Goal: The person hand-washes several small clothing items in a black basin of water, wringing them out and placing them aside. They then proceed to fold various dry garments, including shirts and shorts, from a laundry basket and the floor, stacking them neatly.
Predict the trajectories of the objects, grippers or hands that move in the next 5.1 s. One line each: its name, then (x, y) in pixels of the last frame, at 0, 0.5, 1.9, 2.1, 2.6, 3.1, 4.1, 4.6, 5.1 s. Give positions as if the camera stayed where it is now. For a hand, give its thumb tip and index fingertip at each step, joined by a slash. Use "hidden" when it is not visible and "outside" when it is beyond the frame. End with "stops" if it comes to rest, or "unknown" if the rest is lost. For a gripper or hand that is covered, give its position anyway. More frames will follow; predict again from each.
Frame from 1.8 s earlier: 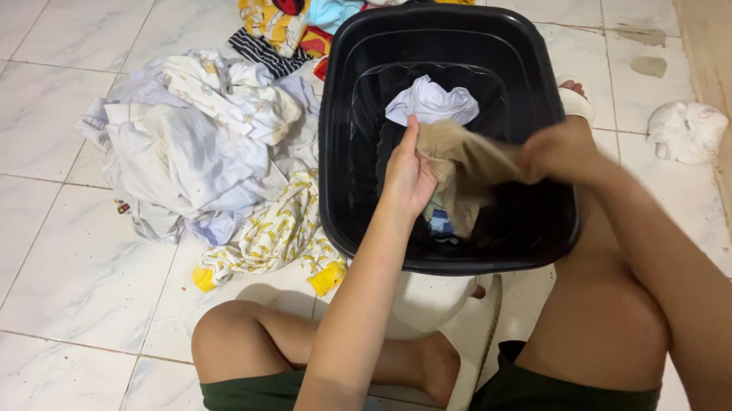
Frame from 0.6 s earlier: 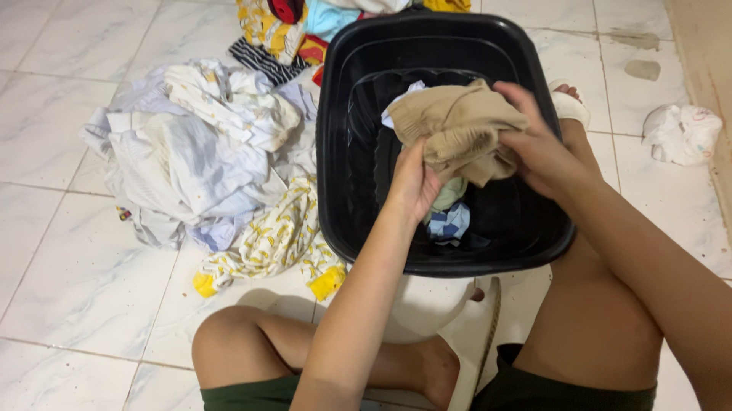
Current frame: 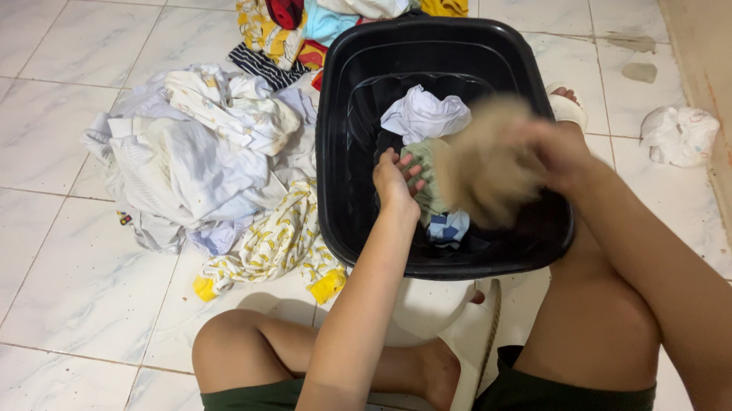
tan shorts: (492, 160) (310, 38) stops
blue patterned sock: (448, 227) (448, 227) (436, 247) (443, 220) (448, 134) (473, 227) (120, 46) stops
light green shorts: (429, 177) (429, 177) (429, 177) (429, 177) (429, 177) (429, 177) (426, 182) (430, 182) (503, 113)
left hand: (389, 150)/(400, 155) (387, 155)/(396, 158) (398, 160)/(401, 158) (402, 157)/(404, 155) (410, 147)/(413, 146) (410, 148)/(412, 148) (390, 166)/(394, 165) (396, 164)/(398, 161) (452, 156)/(461, 148)
right hand: (504, 159)/(498, 152) (445, 181)/(431, 158) (444, 253)/(442, 245) (446, 222)/(447, 213) (478, 126)/(484, 126) (484, 230)/(468, 220) (462, 212)/(445, 195) (445, 180)/(434, 170) (553, 66)/(545, 54)

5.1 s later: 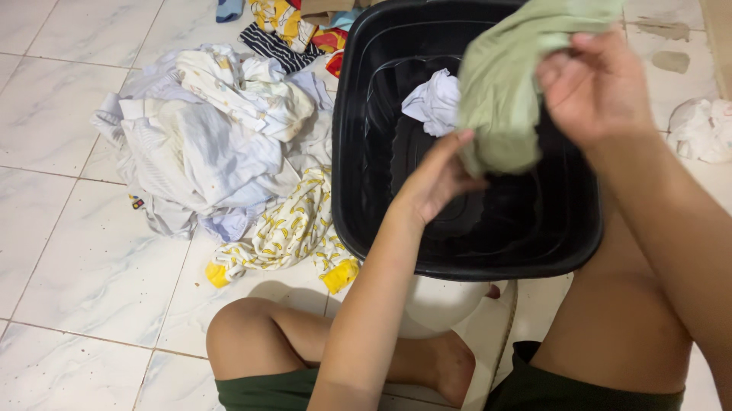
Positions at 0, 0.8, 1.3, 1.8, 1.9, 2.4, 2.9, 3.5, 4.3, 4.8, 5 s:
light green shorts: (509, 86) (383, 148) (386, 157) (399, 207) (390, 202) (316, 107) outside stops
white shirt with blue and orange print: (435, 102) (435, 102) (435, 102) (435, 102) (435, 102) (435, 102) (435, 102) (380, 143) (375, 141) (388, 161) (384, 164)
left hand: (462, 137)/(473, 129) (410, 120)/(417, 116) (378, 140)/(356, 125) (434, 158)/(438, 146) (442, 155)/(426, 140) (364, 153)/(376, 154) (354, 168)/(362, 164) (352, 179)/(357, 177) (447, 144)/(428, 106) (392, 116)/(410, 118) (449, 152)/(420, 122)
right hand: (573, 37)/(565, 24) (408, 170)/(424, 104) (513, 102)/(529, 77) (448, 180)/(429, 142) (442, 193)/(430, 152) (541, 0)/outside (418, 184)/(417, 164) (421, 197)/(427, 198) (449, 147)/(416, 96) (438, 128)/(420, 93) (439, 123)/(437, 107)

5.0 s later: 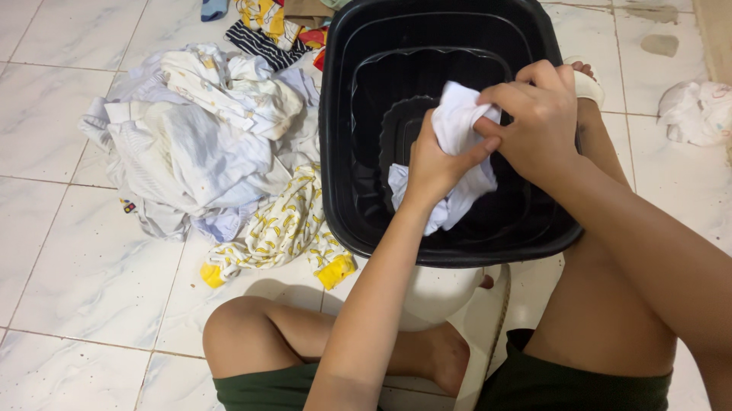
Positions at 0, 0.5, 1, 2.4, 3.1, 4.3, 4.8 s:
white shirt with blue and orange print: (460, 148) (476, 157) (488, 164) (509, 134) (504, 127) (481, 120) (465, 121)
left hand: (494, 145)/(461, 117) (474, 156)/(465, 124) (496, 162)/(478, 129) (500, 153)/(491, 134) (437, 114)/(469, 110) (423, 123)/(450, 115) (390, 109)/(438, 102)
right hand: (482, 118)/(484, 101) (494, 122)/(509, 121) (496, 119)/(513, 123) (506, 109)/(502, 93) (520, 119)/(518, 71) (540, 82)/(519, 76) (513, 126)/(506, 97)

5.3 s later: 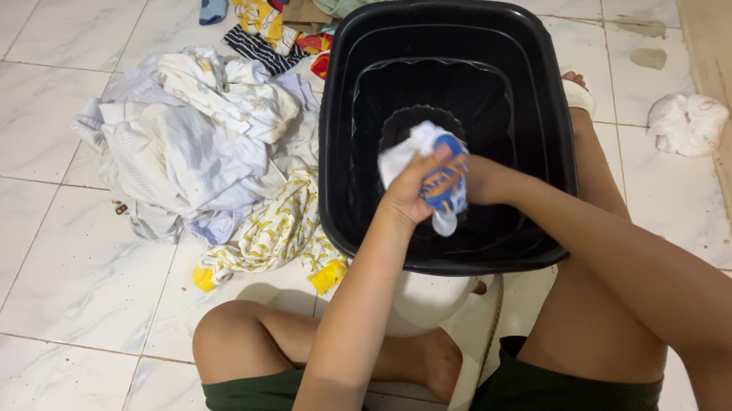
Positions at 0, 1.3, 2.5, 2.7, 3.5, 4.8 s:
white shirt with blue and orange print: (429, 171) (474, 174) (471, 142) (501, 166) (316, 174) hidden
left hand: (441, 151)/(456, 148) (402, 119)/(429, 123) (497, 122)/(474, 114) (478, 172)/(470, 164) (251, 240)/(220, 228) outside
right hand: (441, 190)/(433, 185) (496, 204)/(465, 174) (484, 132)/(471, 133) (516, 112)/(508, 119) (313, 106)/(296, 92) outside

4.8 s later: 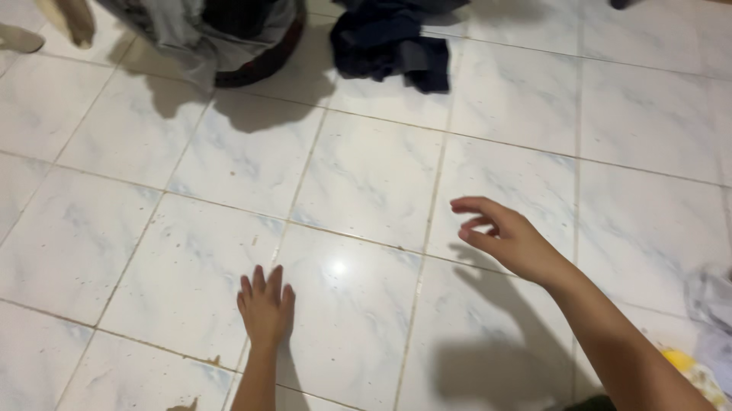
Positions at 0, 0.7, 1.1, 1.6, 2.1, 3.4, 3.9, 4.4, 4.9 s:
dark laundry basket full of clothes: (234, 46) (234, 46) (226, 12) (245, 17) (233, 35) (238, 74) (233, 79) (242, 63) (242, 63)
gray garment: (189, 34) (189, 34) (212, 24) (250, 32) (263, 26) (275, 78) (273, 85) (269, 61) (269, 61)
left hand: (289, 290)/(278, 270) (270, 300)/(245, 283) (269, 305)/(242, 291) (276, 286)/(255, 270) (276, 278)/(256, 260) (267, 340)/(266, 342) outside (217, 367)/(219, 346) (327, 254)/(323, 245)
right hand: (465, 232)/(453, 205) (210, 43)/(200, 23) (191, 5)/outside (233, 0)/outside (248, 7)/outside (257, 69)/(236, 19) (216, 241)/(167, 194) (241, 350)/(254, 387) (306, 192)/(290, 160)

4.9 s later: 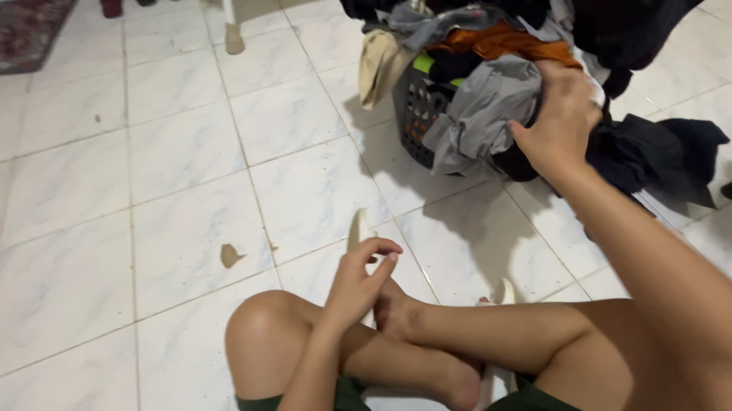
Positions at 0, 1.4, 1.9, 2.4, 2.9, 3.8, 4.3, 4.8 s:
gray garment: (483, 114) (367, 300) (295, 196) (300, 245) (317, 225) (323, 217) (321, 228) (321, 228)
black garment: (520, 160) (413, 259) (434, 174) (465, 204) (444, 196) (440, 158) (494, 168) outside
left hand: (398, 252)/(402, 246) (393, 221)/(389, 208) (203, 221)/(208, 213) (206, 259)/(207, 251) (239, 218)/(229, 211) (268, 178)/(274, 180) (408, 218)/(408, 200) (387, 244)/(387, 231)
right hand: (428, 212)/(439, 185) (401, 205)/(402, 199) (497, 145)/(493, 139) (549, 154)/(545, 151) (516, 158)/(510, 153) (484, 163)/(478, 151) (537, 127)/(527, 130) outside

